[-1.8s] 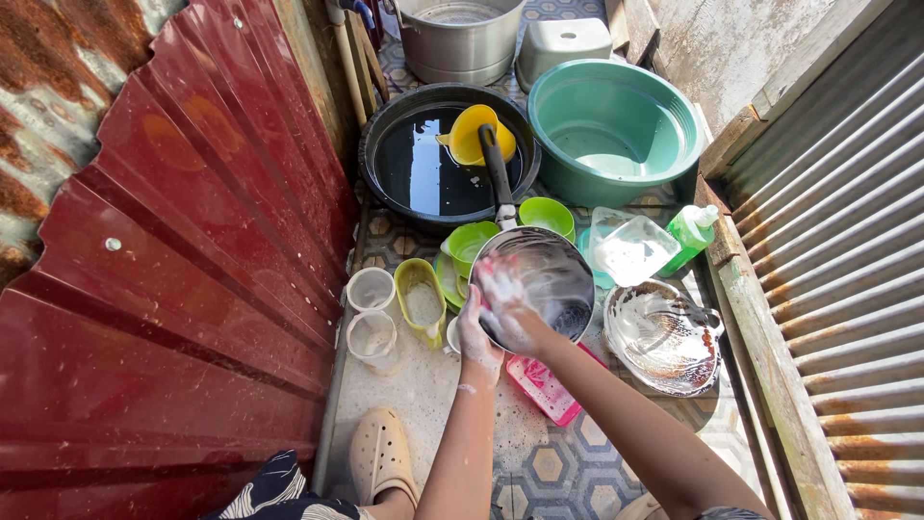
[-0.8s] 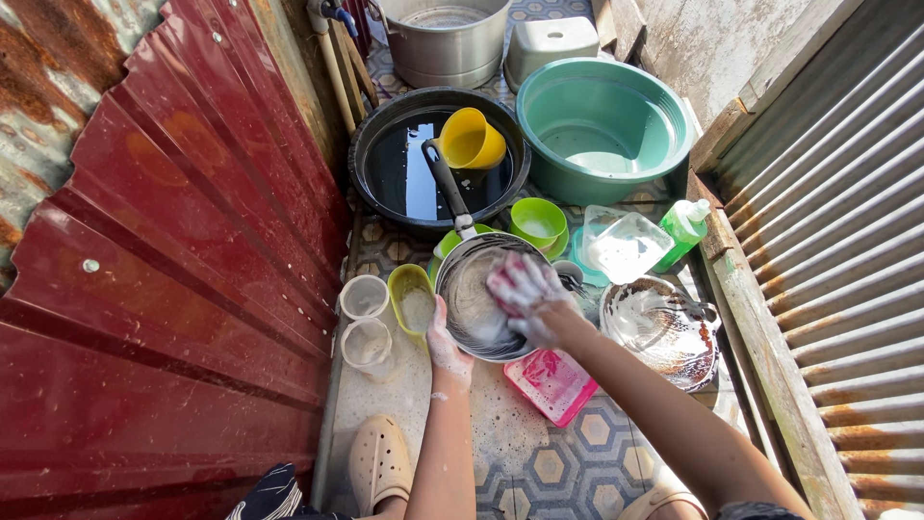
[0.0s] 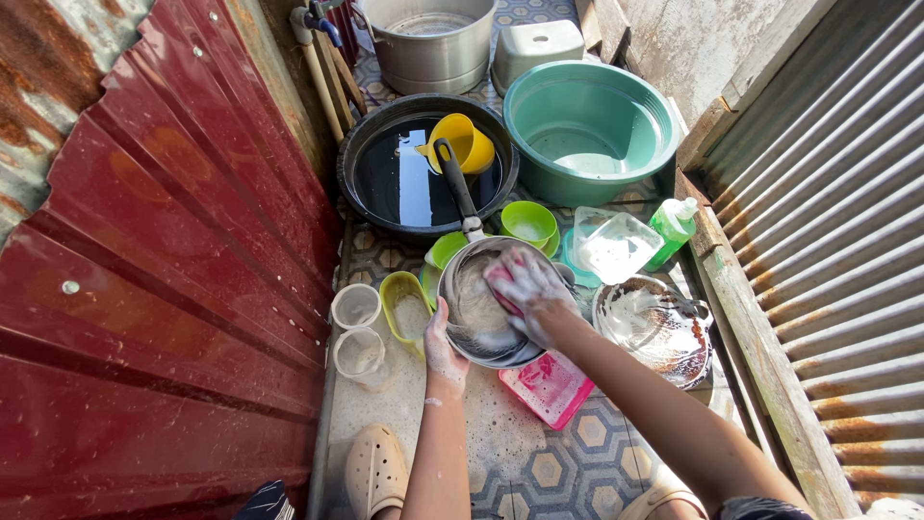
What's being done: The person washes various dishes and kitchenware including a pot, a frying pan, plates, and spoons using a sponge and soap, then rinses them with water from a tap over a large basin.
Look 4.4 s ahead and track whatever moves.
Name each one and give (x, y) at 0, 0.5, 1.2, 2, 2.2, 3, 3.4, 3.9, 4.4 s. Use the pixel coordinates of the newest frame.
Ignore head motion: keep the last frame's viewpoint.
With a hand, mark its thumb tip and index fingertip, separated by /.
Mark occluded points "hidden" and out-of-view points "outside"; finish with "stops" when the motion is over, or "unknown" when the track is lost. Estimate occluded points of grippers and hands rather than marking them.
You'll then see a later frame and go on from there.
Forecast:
red saucepan with black handle: (500, 300) (526, 301) (523, 292) (599, 301) (592, 284) (571, 269) (577, 257) (561, 263) (545, 259)
pink soapy sponge: (507, 280) (488, 272) (492, 343) (651, 226) (635, 219) (558, 246) (526, 273) (602, 214) (591, 233)
left hand: (440, 299)/(462, 287) (451, 294)/(474, 281) (444, 272)/(468, 267) (533, 365)/(541, 318) (547, 370)/(549, 313) (553, 348)/(543, 308) (555, 347)/(539, 297) (557, 341)/(544, 304) (549, 338)/(526, 294)
right hand: (495, 323)/(488, 276) (475, 310)/(475, 262) (494, 367)/(465, 323) (643, 229)/(631, 214) (609, 229)/(604, 216) (544, 258)/(529, 231) (515, 310)/(503, 280) (580, 218)/(582, 206) (568, 243)/(574, 213)

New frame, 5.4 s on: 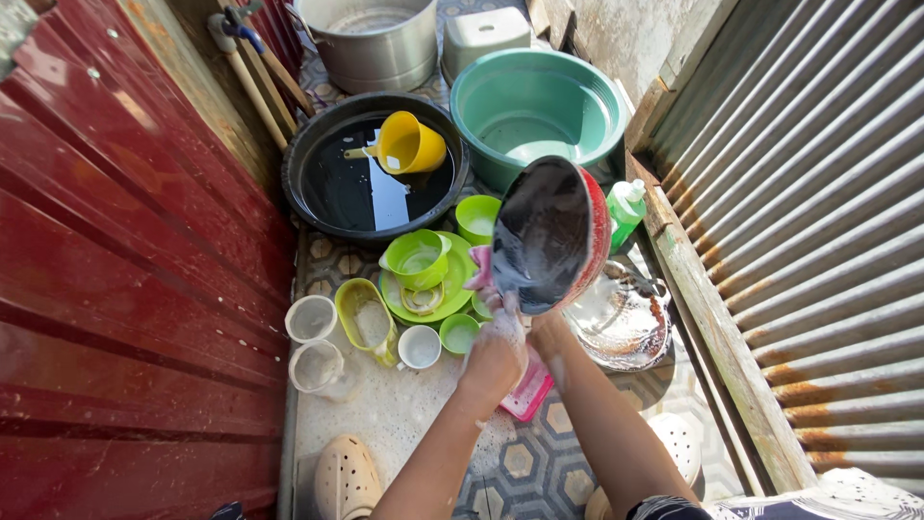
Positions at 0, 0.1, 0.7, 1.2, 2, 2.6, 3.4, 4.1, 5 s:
red saucepan with black handle: (550, 237) (546, 240) (618, 332) (621, 314) (608, 315) stops
pink soapy sponge: (481, 269) (480, 285) (689, 333) (655, 309) (525, 360) (535, 345) hidden hidden hidden
pink rectangular container: (527, 387) (527, 387) (527, 387) (527, 387) (527, 387) (514, 373) (500, 393) (492, 376) (515, 341)
clear rectangular lid: hidden hidden hidden hidden hidden (467, 397) (501, 393) (495, 387) (517, 335)
left hand: (523, 338)/(509, 300) (516, 334)/(507, 297) (602, 423)/(594, 378) (649, 402)/(623, 365) (359, 427)/(353, 420) (443, 362)/(443, 356) (469, 396)/(459, 394) (472, 391)/(447, 375) (468, 294)/(468, 299)
right hand: (534, 251)/(502, 247) (540, 263)/(500, 261) (665, 330)/(671, 336) (641, 315)/(657, 302) (519, 373)/(526, 356) (530, 339)/(533, 333) (529, 358)/(533, 359) (508, 369)/(508, 337) (554, 301)/(546, 297)

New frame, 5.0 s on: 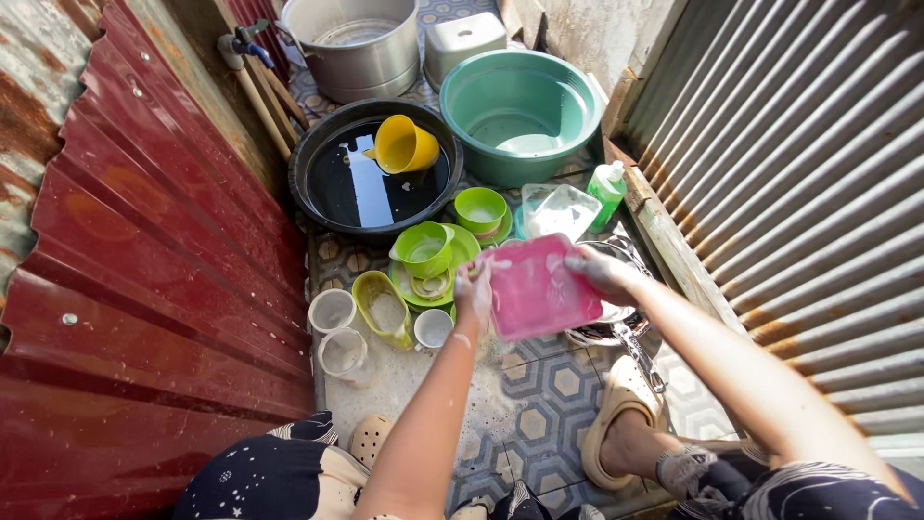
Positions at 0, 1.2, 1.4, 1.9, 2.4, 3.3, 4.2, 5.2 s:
pink rectangular container: (541, 287) (681, 363) (681, 363) hidden hidden hidden hidden hidden
clear rectangular lid: (541, 285) (681, 360) (681, 360) hidden hidden hidden hidden hidden
left hand: (485, 262)/(484, 268) (384, 211)/(381, 211) (344, 153)/(338, 153) (351, 155)/(352, 161) (324, 173)/(326, 180) (306, 181)/(309, 189) stops
right hand: (565, 263)/(557, 261) (735, 329)/(734, 324) (721, 290)/(721, 282) (409, 34)/(416, 21) (258, 50)/(245, 3) (259, 53)/(258, 22) (258, 54)/(261, 24) (259, 24)/(261, 4)

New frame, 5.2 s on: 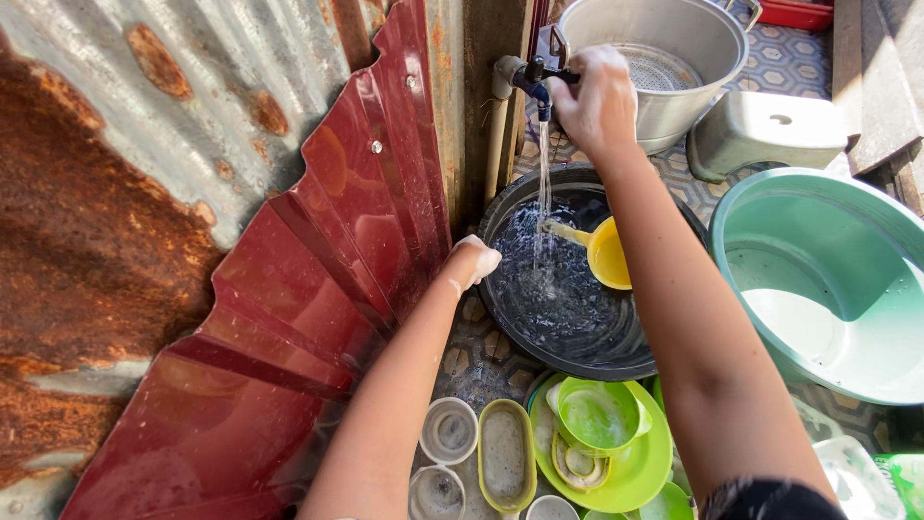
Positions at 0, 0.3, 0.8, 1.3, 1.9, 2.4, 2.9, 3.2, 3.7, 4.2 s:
yellow water dipper: (614, 253) (614, 253) (614, 253) (621, 288) (556, 284) (524, 292) (599, 330) (610, 340) (647, 352) (702, 353)
left hand: (493, 259)/(484, 269) (494, 259)/(485, 270) (491, 257)/(482, 267) (489, 286)/(478, 295) (541, 371)/(544, 387) (536, 395)/(534, 387) (582, 328)/(554, 275) (594, 344)/(584, 271) (622, 368)/(625, 278) (668, 403)/(701, 294)
right hand: (562, 80)/(581, 57) (565, 74)/(559, 69) (645, 206)/(651, 200) (642, 291)/(669, 286) (562, 330)/(552, 314) (536, 337)/(525, 320) (597, 367)/(587, 347) (592, 378)/(576, 375) (588, 368)/(589, 391) (589, 374)/(574, 383)

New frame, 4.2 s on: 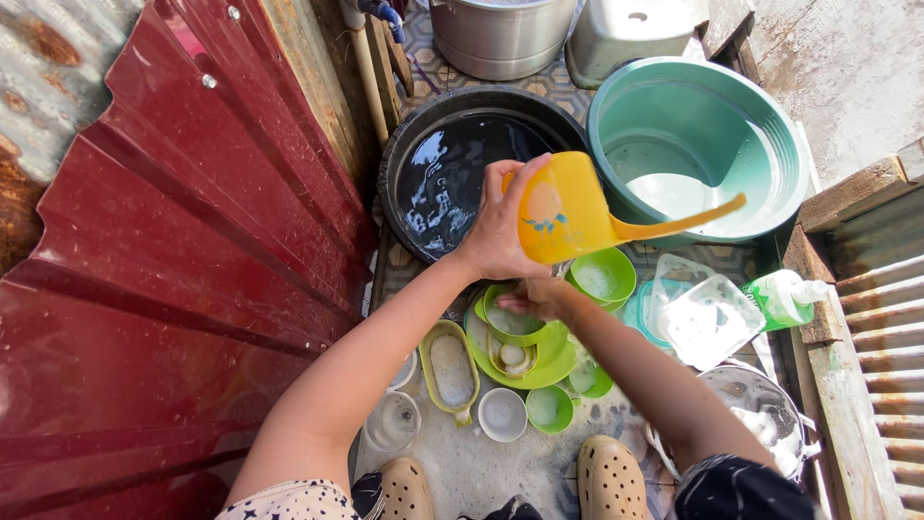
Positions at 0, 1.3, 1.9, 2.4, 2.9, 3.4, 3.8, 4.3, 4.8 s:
yellow water dipper: (562, 209) (549, 183) (683, 221) (720, 197) (739, 148) (577, 128) (498, 93) stops
bunch of metal spoons: (633, 354) (633, 354) (640, 351) (641, 333) (630, 272) (478, 193) (423, 199) (474, 205) (455, 197)
left hand: (549, 263)/(542, 156) (577, 378)/(568, 338) (653, 367)/(634, 316) (648, 336)/(644, 331) (647, 269)/(643, 276) (480, 167)/(486, 177) (401, 187)/(411, 191) (452, 197)/(449, 206) (439, 176)/(450, 193)
right hand: (516, 275)/(506, 287) (543, 224)/(528, 218) (643, 280)/(625, 264) (660, 263)/(645, 244) (662, 214)/(650, 199) (564, 174)/(553, 170) (472, 200)/(469, 232) (464, 189)/(459, 189) (448, 182)/(444, 168)

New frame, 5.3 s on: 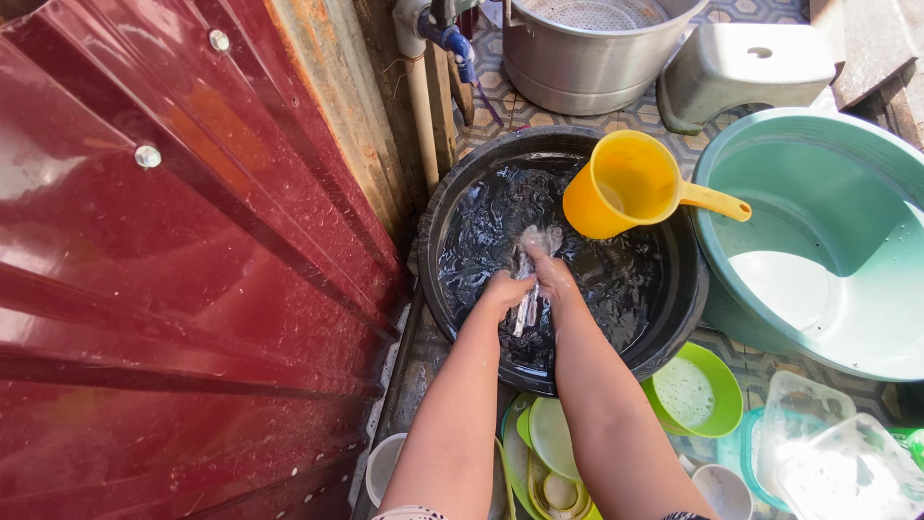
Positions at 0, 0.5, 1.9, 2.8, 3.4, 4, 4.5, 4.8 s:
bunch of metal spoons: (531, 279) (531, 260) (515, 253) (512, 253) (528, 288) (576, 306) (537, 270) (530, 260)
left hand: (535, 276)/(529, 286) (533, 255)/(537, 253) (525, 257)/(518, 248) (522, 261)/(515, 257) (534, 289)/(530, 288) (559, 322)/(568, 326) (546, 294)/(547, 277) (535, 264)/(541, 261)
right hand: (525, 240)/(520, 242) (549, 218)/(540, 210) (548, 226)/(542, 229) (544, 233)/(536, 234) (547, 235)/(548, 241) (573, 235)/(555, 231) (567, 237)/(543, 234) (571, 219)/(541, 218)

